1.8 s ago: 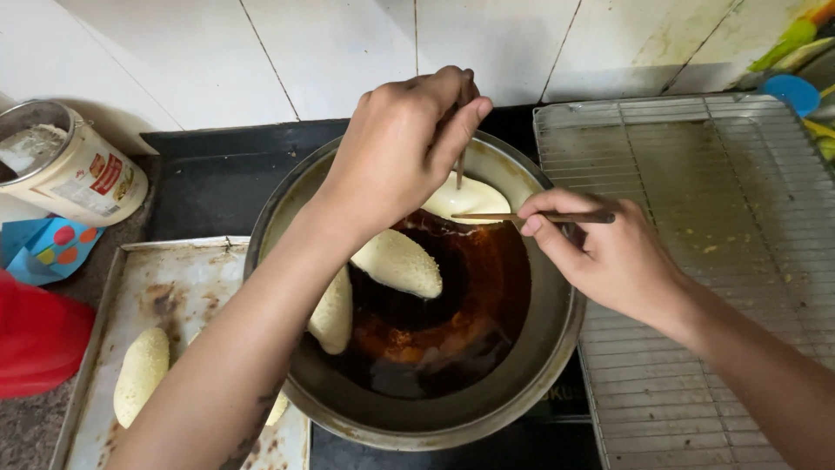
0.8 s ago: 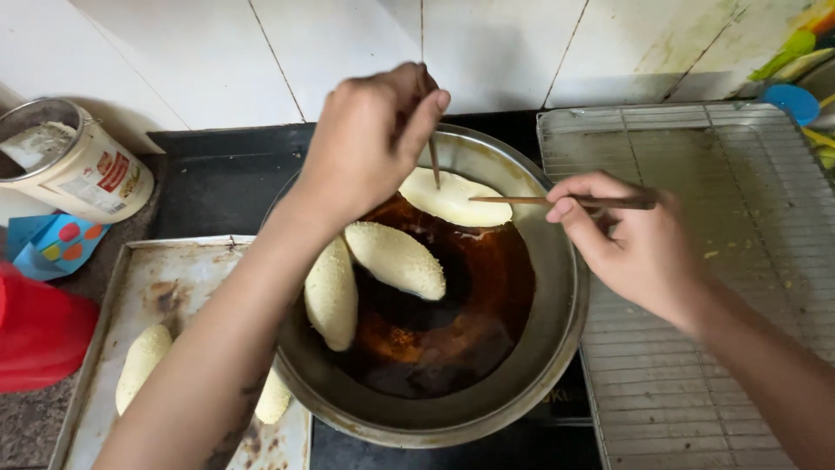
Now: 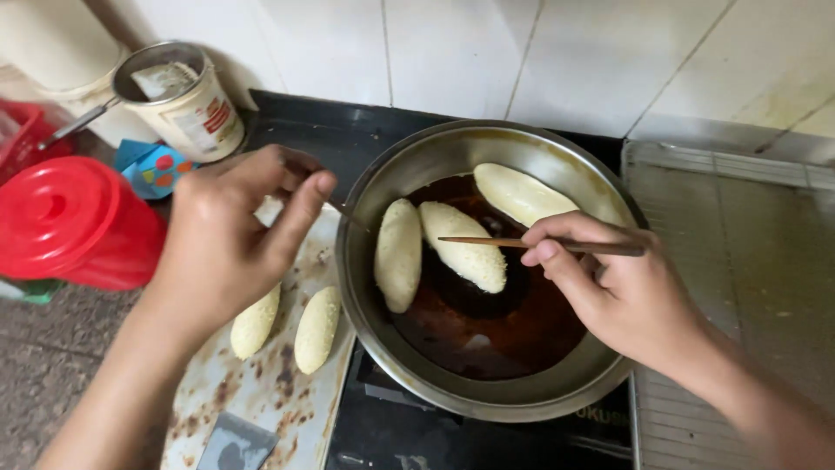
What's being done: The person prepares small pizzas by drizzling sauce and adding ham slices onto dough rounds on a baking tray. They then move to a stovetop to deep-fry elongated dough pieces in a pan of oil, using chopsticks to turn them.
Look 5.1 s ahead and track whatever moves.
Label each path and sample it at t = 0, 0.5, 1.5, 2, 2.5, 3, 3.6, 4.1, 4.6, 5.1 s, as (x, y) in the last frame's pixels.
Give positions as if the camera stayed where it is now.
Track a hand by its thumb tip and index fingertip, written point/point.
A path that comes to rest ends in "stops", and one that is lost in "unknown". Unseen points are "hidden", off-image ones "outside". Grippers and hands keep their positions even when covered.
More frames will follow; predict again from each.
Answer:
wooden chopstick: (326, 200) (329, 222) (394, 218) (426, 226) (429, 222) (360, 201) (347, 167) outside outside outside
wooden chopstick: (540, 244) (494, 243) (562, 208) (548, 235) (561, 234) (581, 233) (784, 260) outside outside outside
elongated dough piece: (398, 255) (392, 260) (405, 277) stops
left hand: (331, 182)/(319, 194) (350, 225)/(329, 245) (409, 226)/(387, 239) (444, 237)/(432, 240) (450, 238)/(442, 235) (383, 213)/(379, 202) (308, 266)/(317, 243) outside outside outside
right hand: (543, 249)/(530, 240) (493, 248)/(484, 243) (561, 217)/(547, 205) (550, 238)/(541, 231) (559, 237)/(550, 232) (583, 241)/(568, 228) (738, 246)/(714, 228) outside outside outside

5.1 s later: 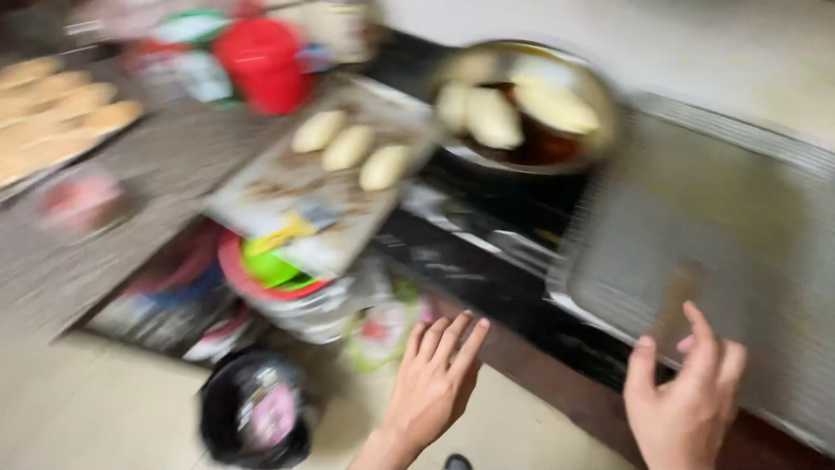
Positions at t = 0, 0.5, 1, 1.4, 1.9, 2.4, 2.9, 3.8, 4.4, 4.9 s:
left hand: (474, 362)/(483, 323) outside outside outside outside outside outside outside outside outside
right hand: (644, 344)/(677, 312) outside outside outside outside outside outside outside outside outside

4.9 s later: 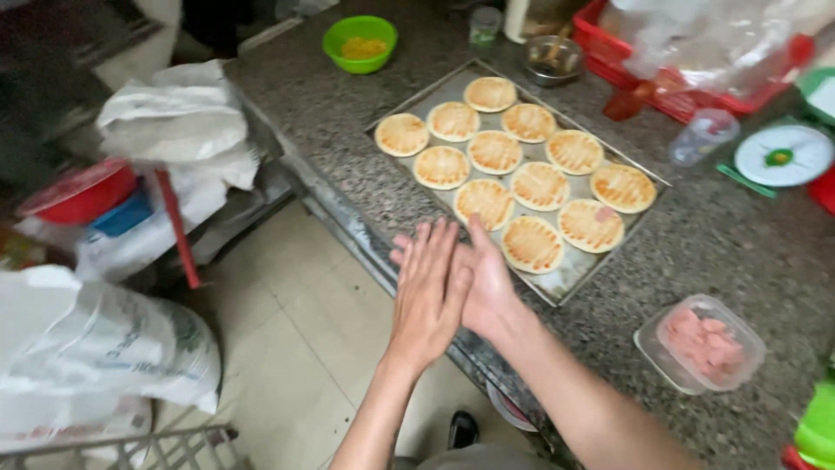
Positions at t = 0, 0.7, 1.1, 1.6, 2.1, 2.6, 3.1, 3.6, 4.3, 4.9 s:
handful of pink ham slices: hidden hidden hidden hidden hidden (677, 374) (715, 355) (646, 260) (618, 258) (609, 271)
left hand: (474, 277)/(465, 230) (652, 283)/(657, 276) (635, 273)/(638, 273) (645, 303)/(650, 298) (673, 313)/(676, 308) (654, 293)/(658, 291) (650, 275)/(659, 274) (650, 246)/(662, 228) (621, 249)/(630, 244) (580, 229)/(574, 233)
right hand: (468, 221)/(429, 225) (675, 351)/(685, 339) (652, 360)/(662, 350) (693, 353)/(687, 351) (732, 337)/(712, 323) (638, 377)/(685, 367) (705, 343)/(700, 342) (655, 265)/(648, 245) (655, 254)/(609, 259) (612, 260)/(601, 258)

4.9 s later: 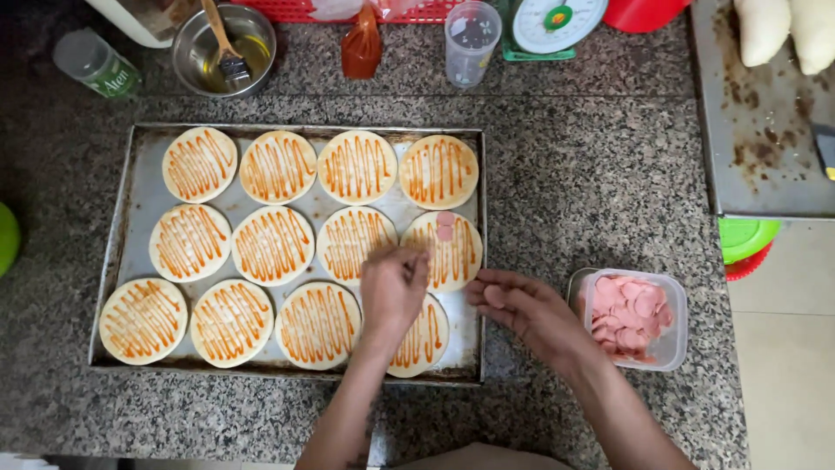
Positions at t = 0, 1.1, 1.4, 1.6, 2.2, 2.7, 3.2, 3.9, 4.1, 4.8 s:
handful of pink ham slices: (494, 296) (513, 276) (513, 279) (540, 300) outside outside outside outside (673, 458) (487, 303)
left hand: (432, 261)/(430, 269) (445, 254)/(435, 259) (457, 250)/(447, 255) (547, 306)/(550, 289) outside outside outside outside outside/(695, 459) (483, 305)/(486, 292)
right hand: (490, 291)/(475, 275) (519, 272)/(510, 257) (520, 275)/(509, 259) (546, 283)/(534, 266) outside outside outside outside/(713, 464) (686, 412)/(660, 411) (503, 282)/(490, 276)

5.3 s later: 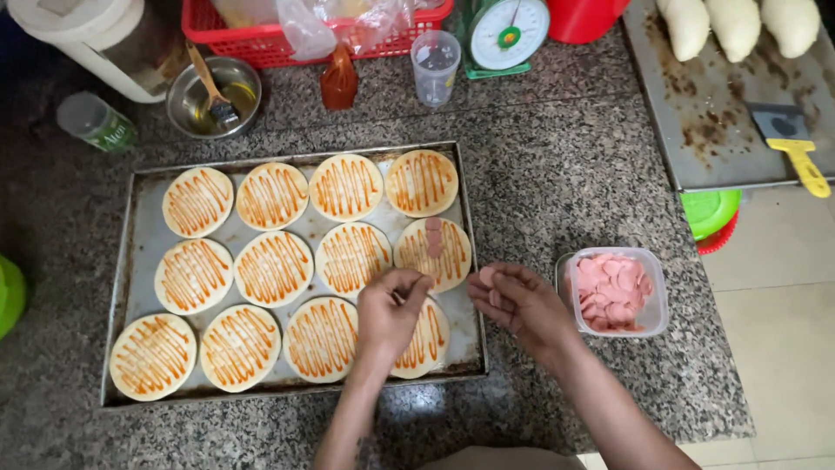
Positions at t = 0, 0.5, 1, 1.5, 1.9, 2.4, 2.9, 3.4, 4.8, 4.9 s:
handful of pink ham slices: (489, 279) (490, 274) (482, 281) (470, 281) (463, 294) (487, 280) (481, 282) (453, 273) (466, 253) (467, 251)
round pink ham slice: hidden hidden hidden hidden hidden hidden hidden (406, 257) (417, 230) (418, 230)
left hand: (431, 281)/(427, 284) (445, 268)/(441, 270) (437, 266)/(431, 269) (456, 278)/(453, 276) (455, 293)/(454, 297) (451, 290)/(444, 294) (444, 282)/(435, 289) (426, 261)/(423, 264) (414, 232)/(409, 238) (415, 233)/(410, 237)
right hand: (493, 276)/(481, 269) (495, 270)/(483, 271) (486, 278)/(479, 277) (478, 275)/(467, 279) (462, 284)/(459, 291) (496, 272)/(485, 275) (489, 275)/(479, 276) (465, 272)/(447, 265) (473, 256)/(465, 250) (473, 254)/(465, 249)

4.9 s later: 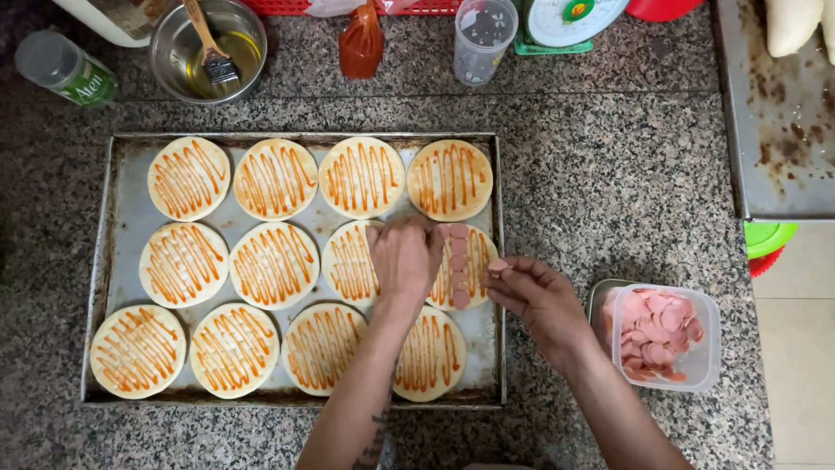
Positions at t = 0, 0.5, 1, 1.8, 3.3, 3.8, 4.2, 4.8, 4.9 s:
handful of pink ham slices: (498, 268) (485, 266) (484, 271) (484, 274) (484, 275) (484, 276) (483, 276) (458, 283) (457, 288)
round pink ham slice: hidden hidden hidden (417, 258) (429, 242) (429, 239) (429, 241) stops
left hand: (438, 235)/(432, 239) (487, 268)/(483, 257) (472, 275)/(469, 275) (417, 259)/(414, 259) (424, 273)/(430, 256) (421, 267)/(427, 253) (422, 266)/(427, 251) (453, 291)/(453, 278) (448, 293)/(448, 281)
right hand: (506, 273)/(496, 264) (493, 264)/(488, 257) (497, 259)/(480, 265) (490, 266)/(488, 269) (494, 265)/(492, 269) (495, 265)/(490, 270) (493, 265)/(489, 268) (461, 282)/(457, 271) (454, 285)/(450, 274)

